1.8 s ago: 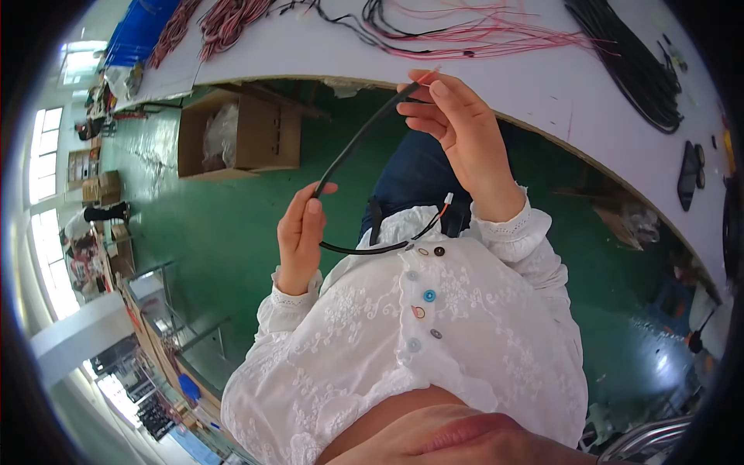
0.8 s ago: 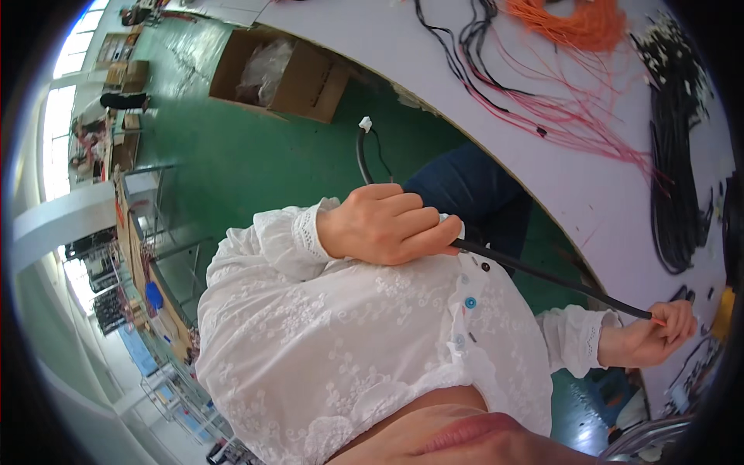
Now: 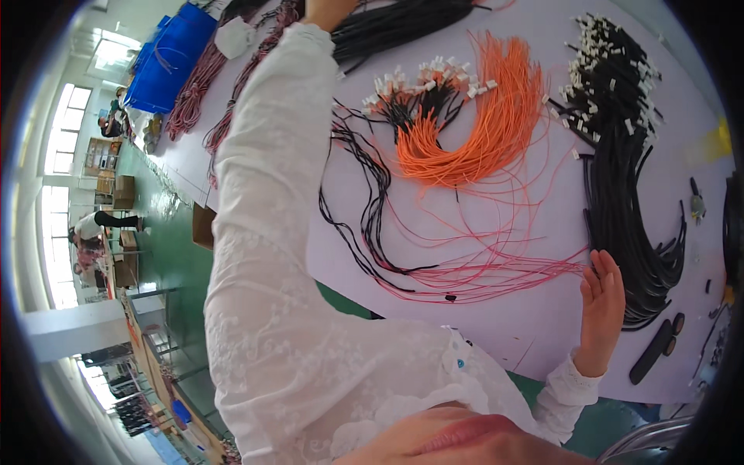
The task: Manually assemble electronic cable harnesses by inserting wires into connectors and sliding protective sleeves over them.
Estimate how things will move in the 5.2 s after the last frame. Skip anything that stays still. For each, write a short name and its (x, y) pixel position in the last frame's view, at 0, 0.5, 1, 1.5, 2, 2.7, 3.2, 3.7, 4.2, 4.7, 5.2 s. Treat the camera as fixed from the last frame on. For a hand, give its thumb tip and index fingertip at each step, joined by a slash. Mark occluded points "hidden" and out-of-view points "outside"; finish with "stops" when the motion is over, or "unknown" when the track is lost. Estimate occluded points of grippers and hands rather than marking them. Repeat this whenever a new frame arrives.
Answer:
orange wire pair with white connector: hidden hidden hidden (409, 291) (384, 302) (400, 296) (400, 304) (426, 352) (458, 303) (451, 326) (407, 357)
loose bunch of black and pink wires: (409, 277) (409, 277) (409, 277) (409, 277) (409, 277) (409, 277) (409, 277) (409, 277) (424, 219) (428, 207) (384, 277)
left hand: outside (365, 131)/(380, 127) (391, 103)/(404, 96) (388, 329)/(390, 324) (337, 374)/(340, 374) (352, 337)/(354, 335) (354, 346)/(355, 346) (336, 246)/(337, 237) (374, 197)/(373, 189) (292, 127)/(301, 118) (280, 190)/(283, 178)
right hand: (613, 276)/(606, 252) (584, 308)/(573, 290) (527, 353)/(514, 342) (437, 229)/(409, 225) (421, 200)/(408, 201) (451, 177)/(433, 177) (458, 231)/(438, 226) (467, 312)/(455, 315) (496, 182)/(488, 180) (517, 215)/(503, 219) (430, 271)/(419, 276)

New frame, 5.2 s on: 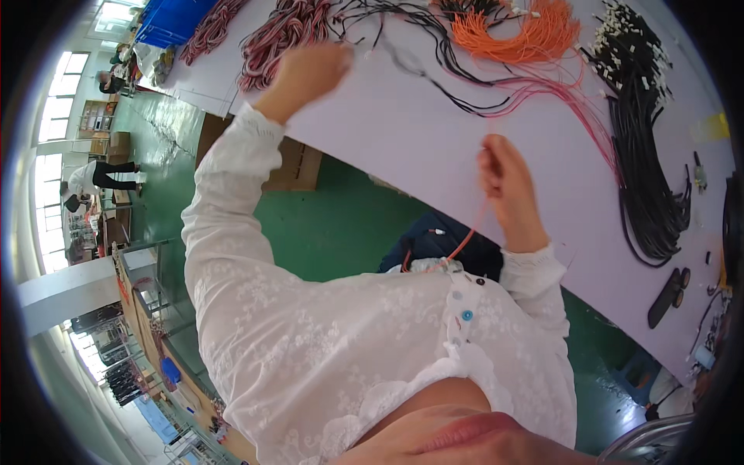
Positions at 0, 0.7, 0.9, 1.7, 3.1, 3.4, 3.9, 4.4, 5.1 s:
orange wire pair with white connector: (467, 238) (462, 235) (459, 228) (522, 202) (528, 235) (514, 237) (500, 236) (482, 231) (505, 209)
single black and pink wire: (448, 95) (447, 104) (451, 106) (541, 137) (547, 209) (536, 217) (524, 222) (491, 234) (489, 218)
left hand: (339, 68)/(343, 59) (408, 97)/(408, 89) (415, 95)/(418, 84) (393, 87)/(395, 79) (522, 210)/(523, 204) (517, 221)/(518, 225) (470, 228)/(475, 226) (415, 264)/(417, 260) (362, 272)/(363, 268)
right hand: (497, 139)/(484, 147) (488, 144)/(475, 150) (482, 130)/(471, 136) (631, 159)/(624, 148) (608, 231)/(593, 230) (595, 236)/(580, 235) (589, 235)/(583, 235) (568, 217)/(564, 217) (603, 174)/(598, 174)

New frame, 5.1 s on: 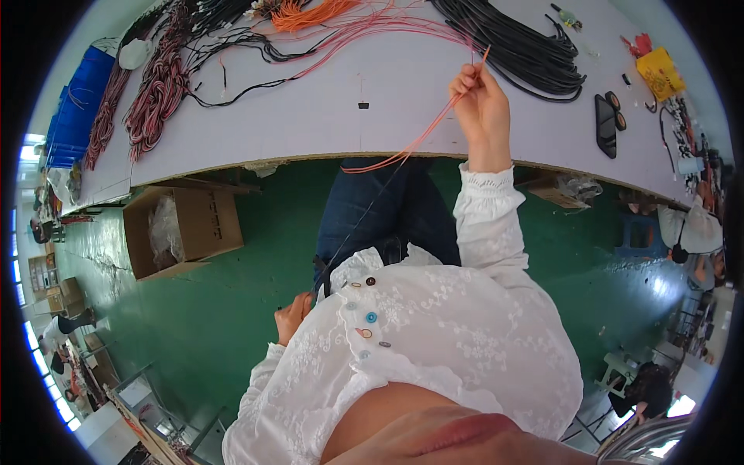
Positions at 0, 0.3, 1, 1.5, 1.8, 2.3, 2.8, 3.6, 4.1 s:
orange wire pair with white connector: (402, 155) (415, 147) (400, 207) (416, 188) (410, 187) (424, 186) (457, 191) (520, 216) (489, 216)
single black and pink wire: (395, 174) (395, 175) (423, 225) (412, 207) (407, 207) (415, 200) (442, 201) (489, 214) (458, 219)
black protective sleeve tube: hidden hidden hidden hidden hidden (528, 90) (528, 90) (501, 87) outside
left hand: (312, 297)/(310, 294) (306, 296)/(305, 293) (408, 161)/(419, 132) (419, 148)/(425, 138) (418, 149)/(423, 141) (429, 156)/(431, 147) (465, 163)/(475, 152) (549, 113)/(555, 102) unknown
right hand: (478, 65)/(472, 67) (509, 44)/(503, 46) (450, 165)/(443, 186) (456, 150)/(442, 154) (441, 165)/(434, 166) (444, 162)/(442, 153) (476, 169)/(470, 162) (555, 197)/(550, 195) (550, 190)/(544, 183)

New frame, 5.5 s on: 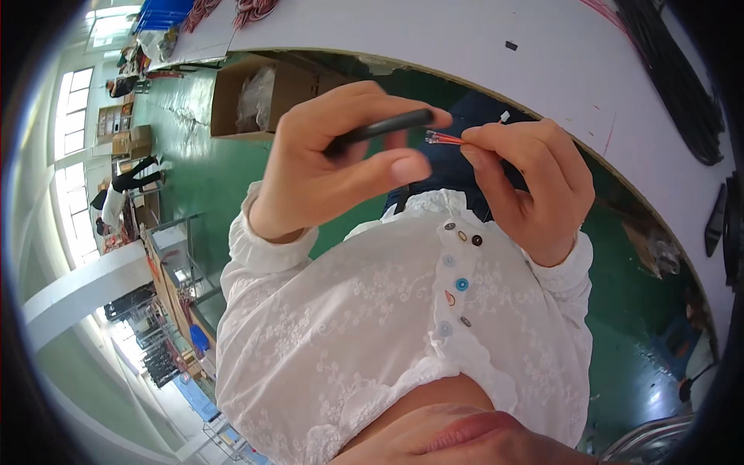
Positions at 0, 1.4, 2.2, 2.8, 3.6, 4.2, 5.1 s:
orange wire pair with white connector: (456, 141) (523, 160) (520, 174) hidden hidden (473, 118) (486, 137)
single black and pink wire: hidden (478, 133) (495, 131) (492, 128) hidden hidden hidden
black protective sleeve tube: (378, 127) (449, 142) (453, 151) (456, 148) (448, 146) (391, 116) hidden
left hand: (421, 166)/(423, 118) (441, 145)/(463, 129) (440, 157)/(462, 142) (443, 153)/(461, 137) (453, 151)/(464, 143) (412, 119)/(409, 110) (445, 130)/(449, 124)
right hand: (467, 142)/(476, 134) (496, 160)/(497, 154) (505, 164)/(498, 154) (496, 160)/(489, 147) (509, 161)/(464, 68) (492, 132)/(489, 122) (517, 143)/(517, 136)

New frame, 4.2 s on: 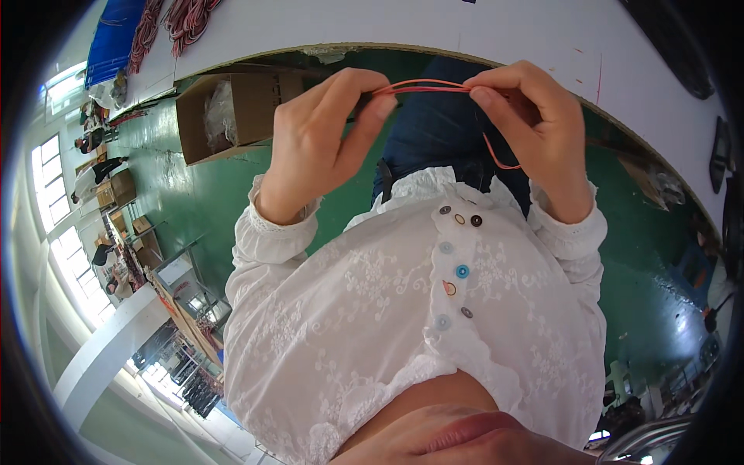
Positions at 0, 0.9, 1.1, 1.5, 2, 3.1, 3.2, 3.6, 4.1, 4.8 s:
orange wire pair with white connector: (453, 85) (473, 104) (476, 101) (482, 92) (484, 96) (488, 108) (487, 108) (479, 115) (479, 122) (486, 108)
left hand: (387, 99)/(381, 90) (426, 104)/(429, 97) (433, 100)/(435, 92) (419, 100)/(417, 91) (423, 96)/(426, 88) (440, 110)/(437, 109) (442, 113)/(438, 112) (439, 113)/(434, 117) (461, 125)/(458, 115) (469, 113)/(468, 105)
right hand: (477, 97)/(472, 87) (508, 105)/(506, 98) (490, 111)/(489, 89) (524, 107)/(521, 96) (519, 112)/(511, 99) (520, 123)/(510, 99) (520, 123)/(509, 99) (513, 132)/(506, 112) (501, 127)/(499, 113) (501, 118)/(501, 108)

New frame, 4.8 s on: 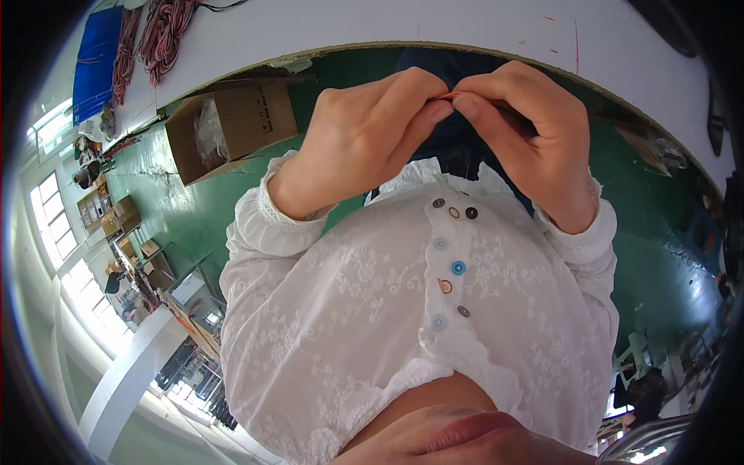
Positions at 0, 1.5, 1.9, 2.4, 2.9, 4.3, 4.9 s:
orange wire pair with white connector: (450, 95) (464, 86) (457, 92) (458, 80) (460, 72) hidden hidden
black protective sleeve tube: hidden (433, 91) (434, 98) (421, 85) (417, 72) (459, 36) (387, 196)
left hand: (434, 103)/(431, 95) (427, 97)/(440, 77) (445, 102)/(442, 83) (432, 93)/(432, 74) (413, 83)/(425, 63) (369, 14)/outside (443, 129)/(437, 104)
right hand: (467, 104)/(466, 93) (483, 95)/(477, 86) (479, 95)/(471, 85) (485, 88)/(478, 75) (484, 91)/(482, 67) (531, 60)/(524, 35) (422, 206)/(412, 199)

